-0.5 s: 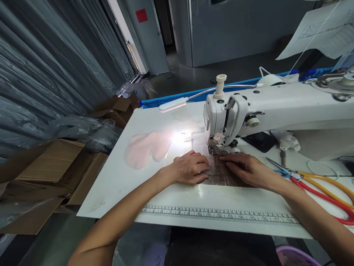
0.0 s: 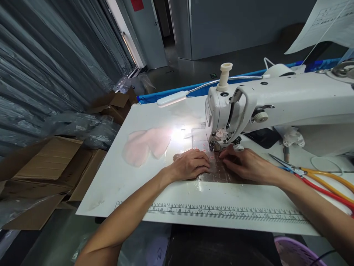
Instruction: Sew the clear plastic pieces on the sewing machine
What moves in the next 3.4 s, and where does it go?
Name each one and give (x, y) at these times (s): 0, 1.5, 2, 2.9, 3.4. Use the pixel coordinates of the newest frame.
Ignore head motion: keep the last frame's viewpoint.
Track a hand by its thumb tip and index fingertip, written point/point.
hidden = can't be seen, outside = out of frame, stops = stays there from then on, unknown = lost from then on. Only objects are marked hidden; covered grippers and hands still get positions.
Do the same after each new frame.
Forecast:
left hand: (211, 172)/(210, 170) (211, 171)/(209, 171) (210, 169)/(208, 171) (207, 180)/(210, 173) (207, 177)/(210, 166)
right hand: (225, 162)/(219, 162) (222, 163)/(212, 156) stops

